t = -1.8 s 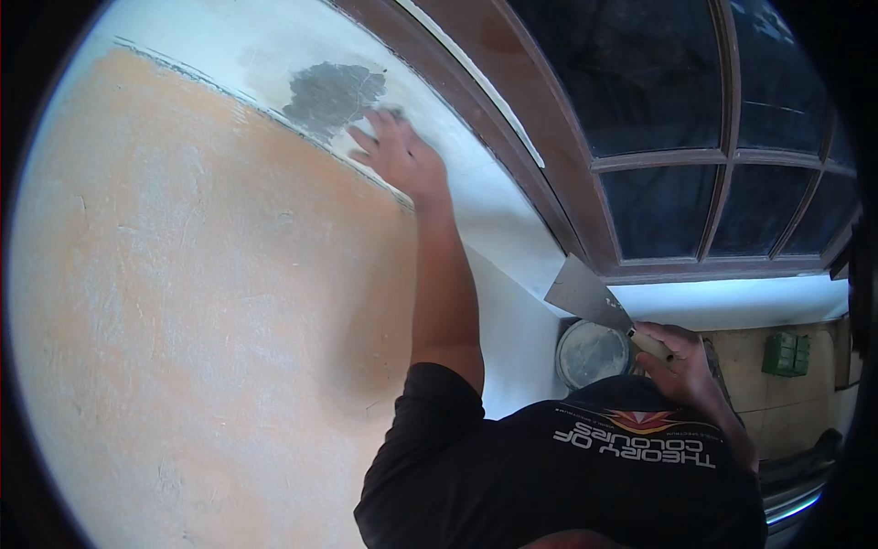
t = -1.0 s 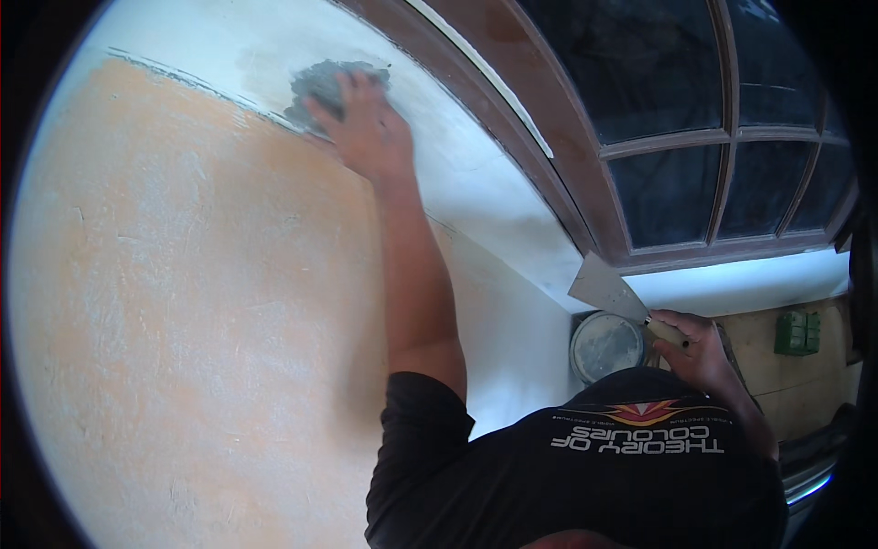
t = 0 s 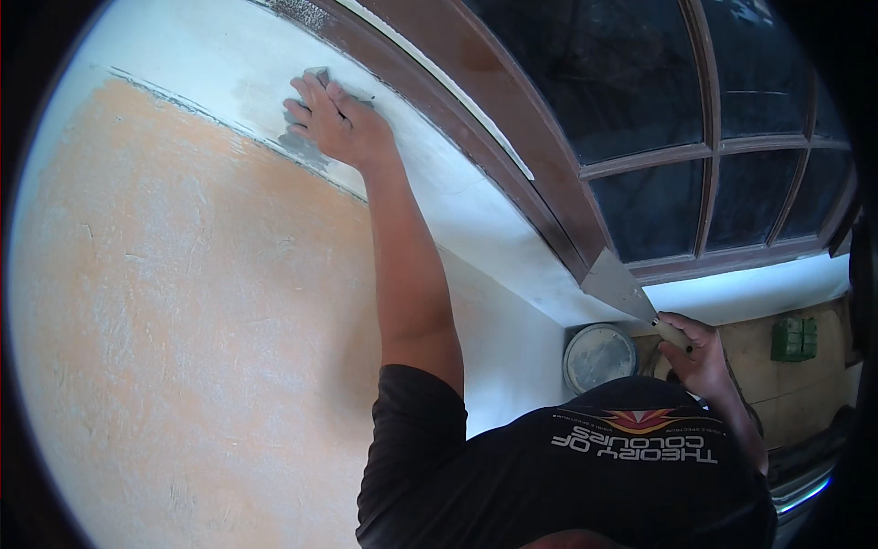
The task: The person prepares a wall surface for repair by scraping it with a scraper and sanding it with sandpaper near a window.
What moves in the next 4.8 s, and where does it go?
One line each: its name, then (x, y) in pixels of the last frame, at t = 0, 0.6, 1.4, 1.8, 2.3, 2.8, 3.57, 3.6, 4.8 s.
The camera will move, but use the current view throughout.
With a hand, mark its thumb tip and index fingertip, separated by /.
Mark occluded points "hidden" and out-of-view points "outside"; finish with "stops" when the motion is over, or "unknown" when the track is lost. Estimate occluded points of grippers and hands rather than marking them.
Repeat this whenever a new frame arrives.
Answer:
metal scraper with cream handle: (635, 301) (668, 285) (617, 306) (591, 230) (454, 159) (443, 175) (427, 172) stops
curled piece of sandpaper: (317, 82) (512, 333) (505, 345) (524, 301) (456, 182) (427, 199) (425, 192) (423, 193) (418, 198)
left hand: (341, 89)/(317, 75) (509, 336)/(508, 327) (521, 330)/(514, 328) (521, 279)/(513, 265) (454, 151)/(432, 130) (432, 199)/(420, 140) (423, 187)/(404, 132) (420, 185)/(401, 133) (424, 163)/(397, 136)
right hand: (664, 349)/(663, 317) (700, 323)/(695, 295) (648, 336)/(639, 303) (633, 277)/(624, 239) (501, 193)/(466, 158) (504, 216)/(473, 175) (485, 215)/(440, 174) (483, 215)/(437, 174) (475, 220)/(434, 181)

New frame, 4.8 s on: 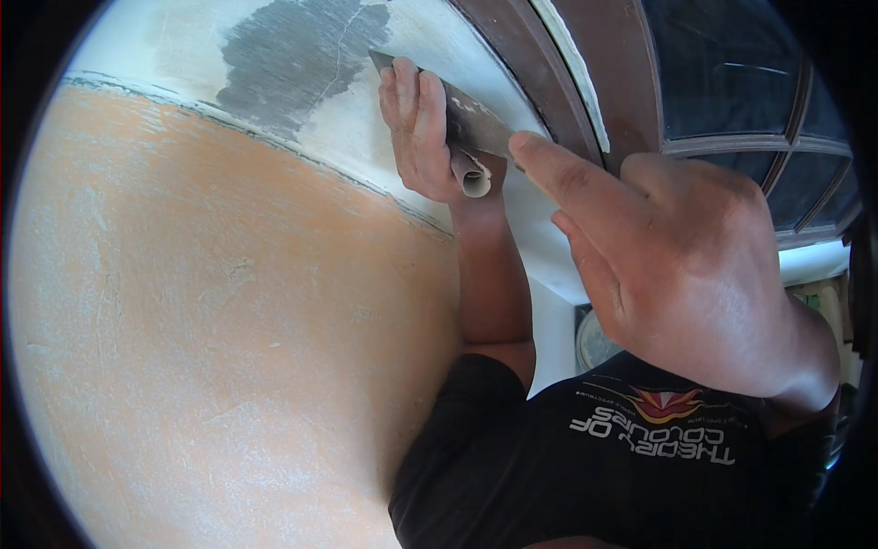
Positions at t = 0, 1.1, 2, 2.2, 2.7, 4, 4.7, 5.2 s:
metal scraper with cream handle: (494, 136) (500, 138) (512, 139) (521, 136) (515, 126) (515, 137) (504, 141) (501, 136)
curled piece of sandpaper: (469, 173) (475, 176) (484, 175) (492, 172) (498, 170) (494, 176) (489, 181) (487, 179)
left hand: (480, 117)/(431, 73) (488, 133)/(439, 73) (487, 164)/(448, 71) (494, 148)/(454, 67) (498, 143)/(447, 67) (490, 154)/(448, 73) (487, 144)/(444, 79) (495, 134)/(439, 83)
right hand: (593, 220)/(540, 147) (605, 230)/(554, 160) (615, 221)/(566, 149) (617, 220)/(569, 147) (617, 214)/(571, 142) (611, 219)/(562, 156) (609, 216)/(558, 156) (605, 212)/(558, 154)

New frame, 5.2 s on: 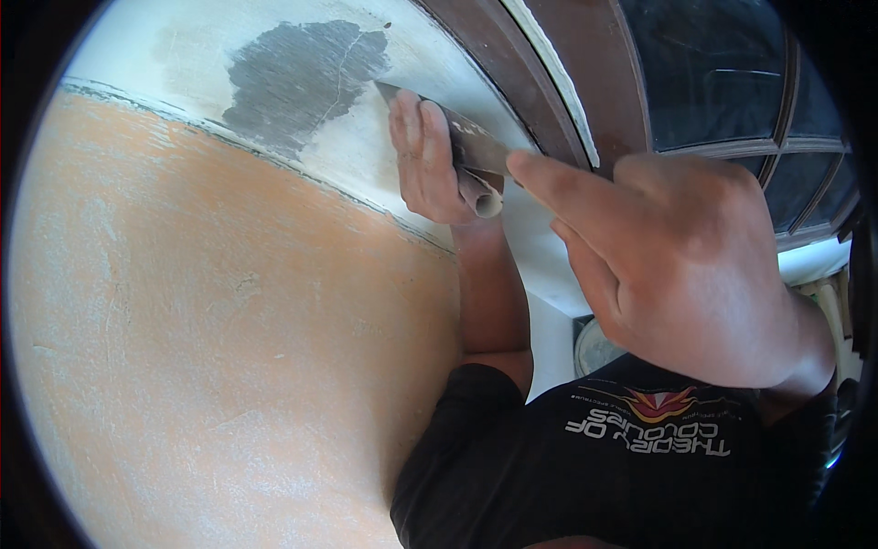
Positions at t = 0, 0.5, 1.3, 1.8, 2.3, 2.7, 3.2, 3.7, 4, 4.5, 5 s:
metal scraper with cream handle: (490, 154) (484, 157) (490, 156) (481, 148) (504, 147) (518, 153) (507, 150) (510, 134) (520, 141) (521, 138) (529, 142)
curled piece of sandpaper: (479, 195) (471, 198) (472, 198) (473, 190) (492, 192) (501, 201) (492, 198) (483, 172) (486, 183) (487, 180) (494, 185)
left hand: (485, 152)/(431, 103) (472, 156)/(430, 102) (478, 157)/(430, 100) (462, 153)/(418, 92) (492, 154)/(449, 89) (500, 157)/(455, 95) (488, 163)/(444, 94) (498, 155)/(452, 70) (505, 158)/(462, 73) (488, 141)/(461, 68) (489, 148)/(464, 71)
right hand: (590, 223)/(543, 170) (582, 228)/(531, 172) (586, 222)/(536, 165) (578, 221)/(526, 160) (606, 218)/(562, 154) (607, 228)/(562, 166) (600, 224)/(555, 158) (613, 213)/(570, 144) (628, 227)/(580, 156) stops

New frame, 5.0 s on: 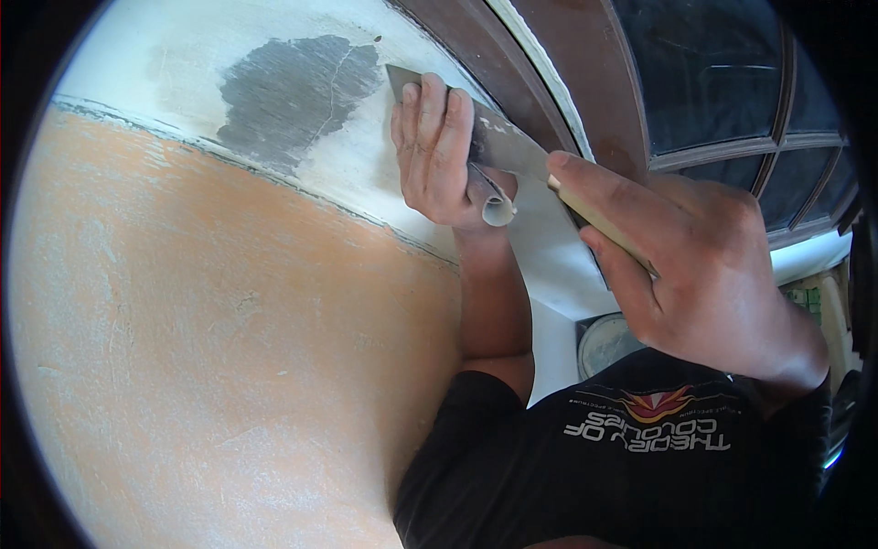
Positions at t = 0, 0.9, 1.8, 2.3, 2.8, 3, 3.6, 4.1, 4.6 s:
metal scraper with cream handle: (524, 155) (513, 150) (520, 146) (510, 151) (520, 156) (512, 154) (516, 148) (501, 139) (651, 262)
curled piece of sandpaper: (490, 199) (478, 193) (485, 192) (477, 194) (485, 199) (479, 198) (480, 189) (464, 184) (541, 274)
left hand: (484, 163)/(457, 84) (481, 153)/(450, 80) (484, 160)/(456, 77) (482, 153)/(451, 84) (487, 167)/(457, 85) (484, 167)/(456, 87) (477, 154)/(452, 77) (480, 150)/(434, 77) (544, 241)/(541, 237)
right hand: (624, 233)/(581, 164) (623, 227)/(577, 157) (616, 222)/(581, 159) (607, 222)/(569, 157) (612, 232)/(574, 167) (606, 229)/(566, 160) (615, 228)/(572, 160) (605, 216)/(565, 141) (703, 313)/(693, 275)

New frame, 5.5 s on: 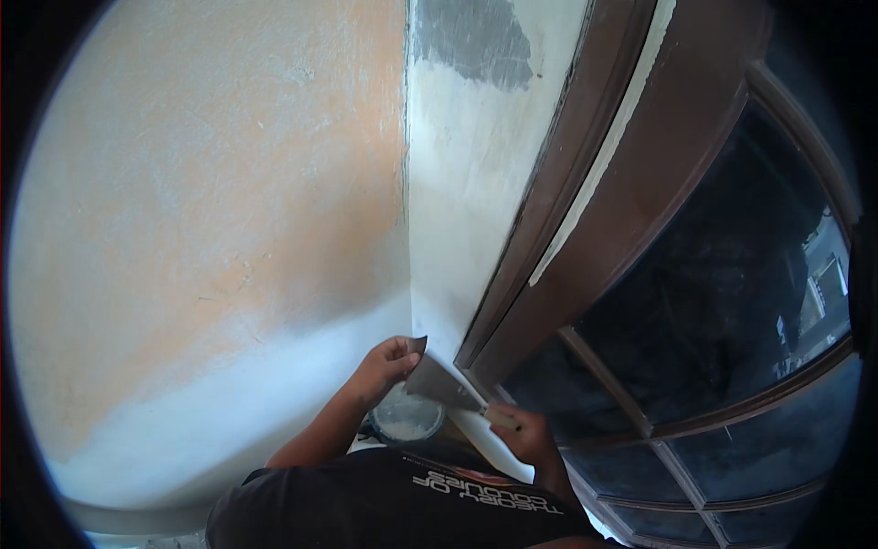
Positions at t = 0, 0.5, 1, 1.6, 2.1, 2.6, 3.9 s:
metal scraper with cream handle: (461, 397) (481, 395) (482, 403) (504, 394) (471, 415) (513, 400) (525, 219)
curled piece of sandpaper: (416, 346) (494, 77) (566, 79) (441, 327) (438, 331) (412, 308) (501, 213)
left hand: (417, 356)/(420, 349) (503, 93)/(497, 75) (559, 106)/(565, 94) (435, 315)/(448, 313) (430, 320)/(445, 321) (411, 293)/(425, 284) (545, 188)/(554, 162)
right hand: (489, 433)/(489, 410) (493, 441)/(504, 416) (480, 446)/(496, 427) (510, 438)/(525, 416) (497, 450)/(507, 424) (513, 454)/(533, 428) (493, 301)/(530, 246)

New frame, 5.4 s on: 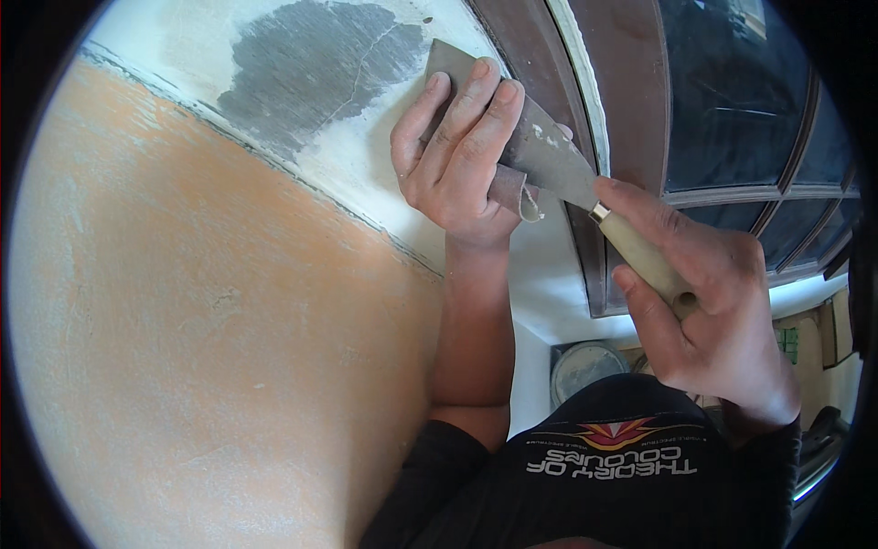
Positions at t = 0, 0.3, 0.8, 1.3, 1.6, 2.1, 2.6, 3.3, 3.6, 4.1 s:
metal scraper with cream handle: (564, 176) (555, 164) (540, 184) (550, 169) (557, 174) (553, 170) (558, 173) (558, 166) (568, 162) (553, 159)
curled piece of sandpaper: (513, 192) (504, 186) (491, 202) (501, 188) (502, 193) (500, 183) (505, 186) (504, 180) (515, 177) (501, 171)
left hand: (559, 128)/(521, 83) (551, 121)/(501, 80) (538, 135)/(494, 97) (544, 120)/(506, 85) (540, 124)/(510, 87) (532, 116)/(505, 84) (549, 125)/(510, 80) (528, 110)/(501, 76) (564, 134)/(508, 73) (522, 106)/(499, 70)
right hand: (649, 274)/(610, 190) (644, 261)/(605, 178) (618, 276)/(578, 190) (636, 270)/(602, 183) (637, 280)/(604, 194) (640, 272)/(608, 196) (641, 273)/(610, 197) (643, 262)/(612, 194) (646, 255)/(617, 189) (639, 254)/(607, 188)

